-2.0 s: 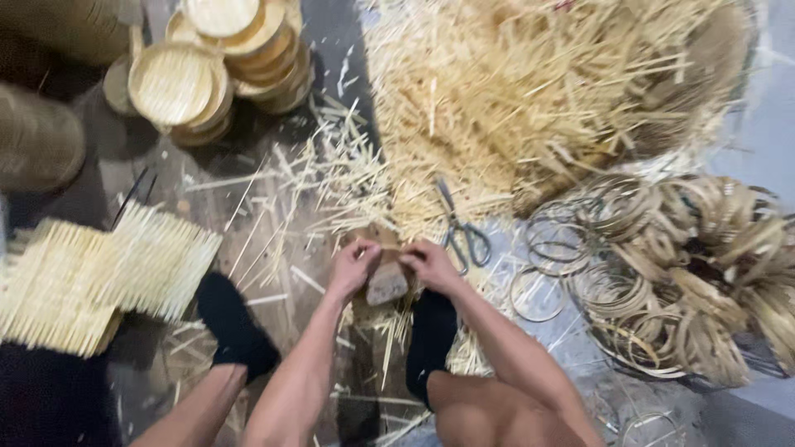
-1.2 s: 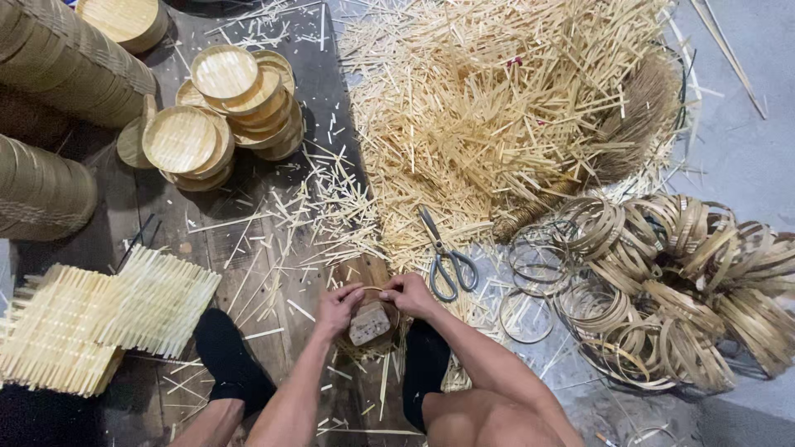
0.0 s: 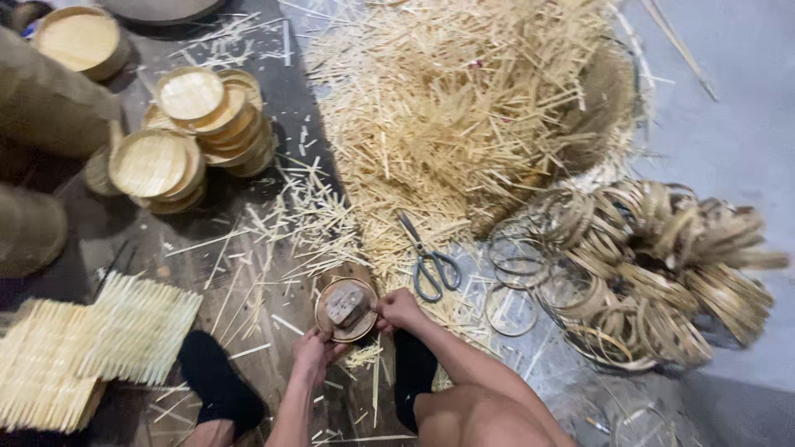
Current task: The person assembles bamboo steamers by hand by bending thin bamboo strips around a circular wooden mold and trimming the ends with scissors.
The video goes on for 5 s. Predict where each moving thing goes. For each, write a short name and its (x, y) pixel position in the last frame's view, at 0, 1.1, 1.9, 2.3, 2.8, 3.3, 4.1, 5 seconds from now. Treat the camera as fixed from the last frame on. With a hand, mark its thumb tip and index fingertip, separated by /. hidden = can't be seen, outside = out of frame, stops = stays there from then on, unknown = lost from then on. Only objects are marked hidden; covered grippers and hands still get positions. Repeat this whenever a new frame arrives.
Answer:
round wooden mold with handle: (345, 307) (366, 315) (333, 306) (336, 313) hidden hidden hidden hidden
round woven bamboo tray: (347, 312) (224, 215) hidden hidden hidden hidden hidden (158, 127)
woven bamboo mat: (140, 329) (140, 329) (140, 329) (192, 293) (339, 319) (339, 317) (337, 310) (337, 310)
thin bamboo ring: (511, 309) (511, 309) (511, 309) (511, 309) (511, 309) (511, 309) (518, 323) (429, 319)
left hand: (327, 328)/(333, 324) (185, 258)/(209, 245) (161, 338)/(118, 363) (166, 328)/(170, 325) (321, 340)/(308, 340) (348, 355)/(344, 355) (359, 367)/(364, 369) (397, 289)/(408, 289)
right hand: (371, 304)/(375, 312) (384, 301)/(373, 304) (361, 305)/(361, 312) (375, 295)/(375, 308) (370, 317)/(374, 311) (374, 317)/(381, 308) (522, 317)/(535, 312) (418, 287)/(418, 269)

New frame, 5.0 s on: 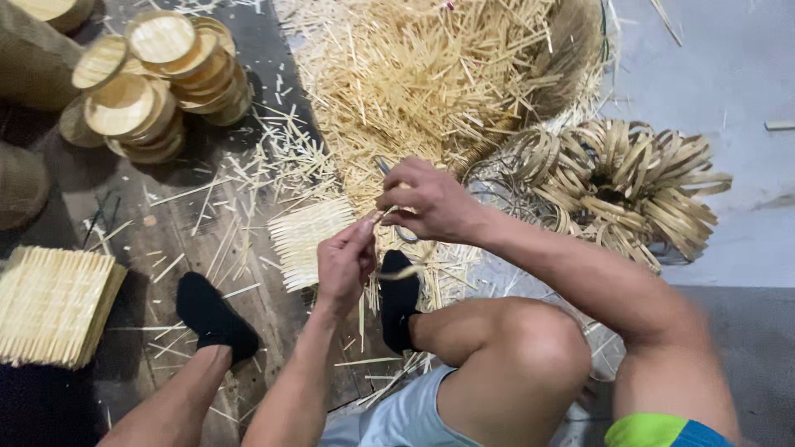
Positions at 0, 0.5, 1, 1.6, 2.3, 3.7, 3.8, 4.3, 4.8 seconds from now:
woven bamboo mat: (313, 241) (313, 241) (313, 241) (313, 241) (313, 241) (313, 241) (313, 241) (319, 247) (329, 250)
thin bamboo ring: (395, 246) (310, 317) (240, 260) (286, 270) (315, 253) (321, 258) stops
left hand: (367, 224)/(378, 224) (272, 216)/(298, 262) (203, 225)/(229, 228) (267, 233)/(264, 252) (294, 259)/(289, 258) (295, 266)/(289, 263) (294, 266)/(288, 263) (315, 235)/(309, 224) (321, 231)/(321, 228)
right hand: (385, 218)/(383, 201) (302, 265)/(287, 259) (313, 201)/(303, 216) (324, 208)/(346, 234) (346, 240)/(350, 234) (349, 248)/(353, 244) (349, 248)/(353, 241) (325, 276)/(329, 295) (335, 287)/(339, 300)

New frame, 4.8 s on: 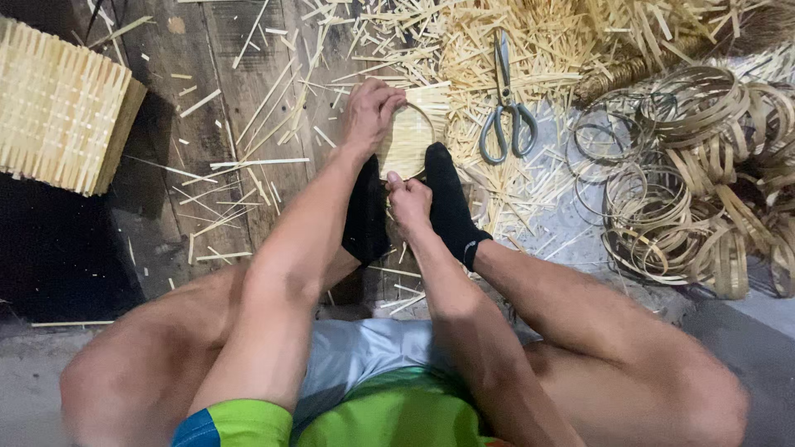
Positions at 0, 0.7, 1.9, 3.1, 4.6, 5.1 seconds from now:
woven bamboo mat: (407, 133) (411, 139) (404, 159) (400, 133) (407, 139) (414, 142)
thin bamboo ring: (400, 138) (403, 141) (398, 155) (399, 134) (402, 142) (409, 144)
gray-handled scissors: (506, 104) (506, 104) (506, 104) (470, 165) (469, 151) (465, 140)
left hand: (401, 100)/(401, 95) (400, 97)/(398, 100) (394, 196)/(398, 188) (413, 161)/(391, 115) (423, 168)/(409, 126) (417, 175)/(426, 139)
right hand: (390, 173)/(390, 189) (414, 161)/(411, 175) (513, 168)/(527, 157) (456, 186)/(475, 190) (472, 163)/(484, 156) (482, 155)/(493, 141)

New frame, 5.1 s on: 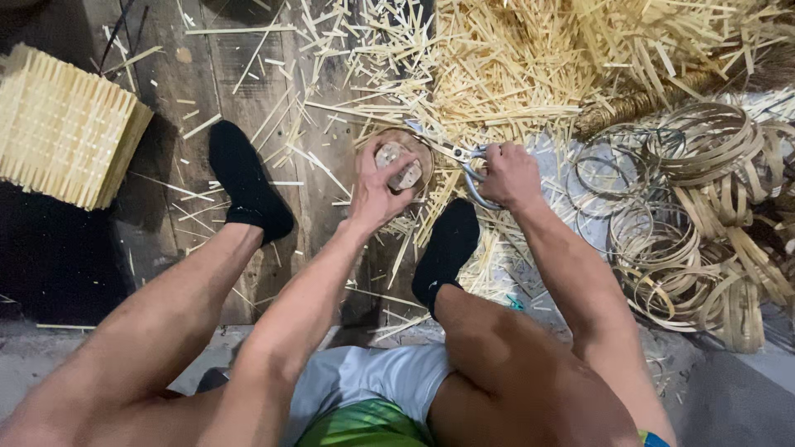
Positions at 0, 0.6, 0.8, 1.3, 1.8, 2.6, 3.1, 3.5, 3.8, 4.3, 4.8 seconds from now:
round wooden mold with handle: (399, 164) (400, 163) (398, 165) (389, 164) (393, 167) (398, 167) (402, 172) (402, 173) (399, 174) (404, 191) (398, 161)
woven bamboo mat: (396, 168) (397, 167) (396, 169) (389, 167) (393, 171) (395, 170) (398, 173) (399, 172) (397, 172) (405, 185) (396, 168)
thin bamboo ring: (397, 165) (399, 165) (396, 165) (388, 164) (392, 168) (394, 166) (399, 169) (399, 170) (396, 168) (405, 181) (396, 166)
gray-handled scissors: (462, 158) (457, 157) (475, 160) (475, 162) (464, 165) (455, 159) (458, 159) (457, 158) (491, 148) (508, 137) (508, 137)
left hand: (408, 192)/(419, 158) (414, 185)/(417, 159) (408, 190)/(416, 163) (407, 198)/(387, 149) (388, 185)/(393, 141) (409, 187)/(381, 142) (403, 198)/(407, 146) (407, 208)/(420, 155) (394, 206)/(412, 154) (396, 157)/(398, 147) (354, 151)/(367, 147)
right hand: (482, 172)/(495, 158) (466, 177)/(488, 162) (488, 177)/(503, 168) (486, 175)/(502, 165) (477, 180)/(496, 166) (469, 174)/(489, 161) (469, 174)/(490, 159) (467, 176)/(490, 157) (496, 169)/(518, 158) (434, 171)/(432, 164) (429, 175)/(428, 175)

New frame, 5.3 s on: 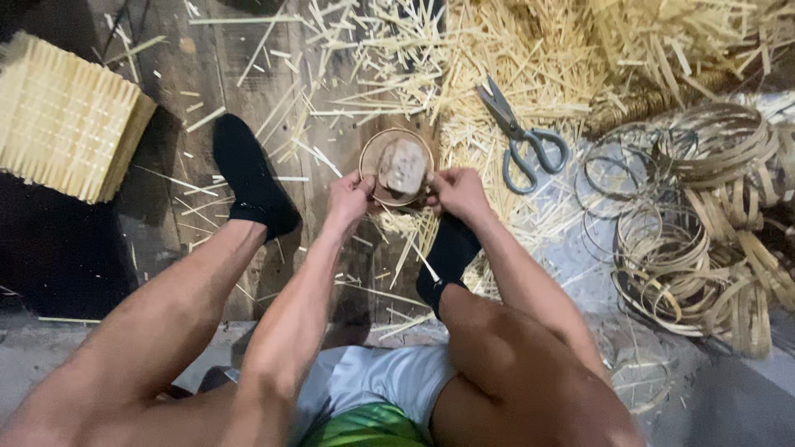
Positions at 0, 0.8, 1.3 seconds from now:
round wooden mold with handle: (400, 166) (436, 164) (442, 150)
woven bamboo mat: (396, 169) (389, 153) outside
thin bamboo ring: (396, 168) (389, 152) outside
left hand: (372, 176)/(378, 175) (365, 121)/(371, 131) outside
right hand: (429, 176)/(431, 182) (450, 175)/(443, 179) (460, 155)/(445, 158)

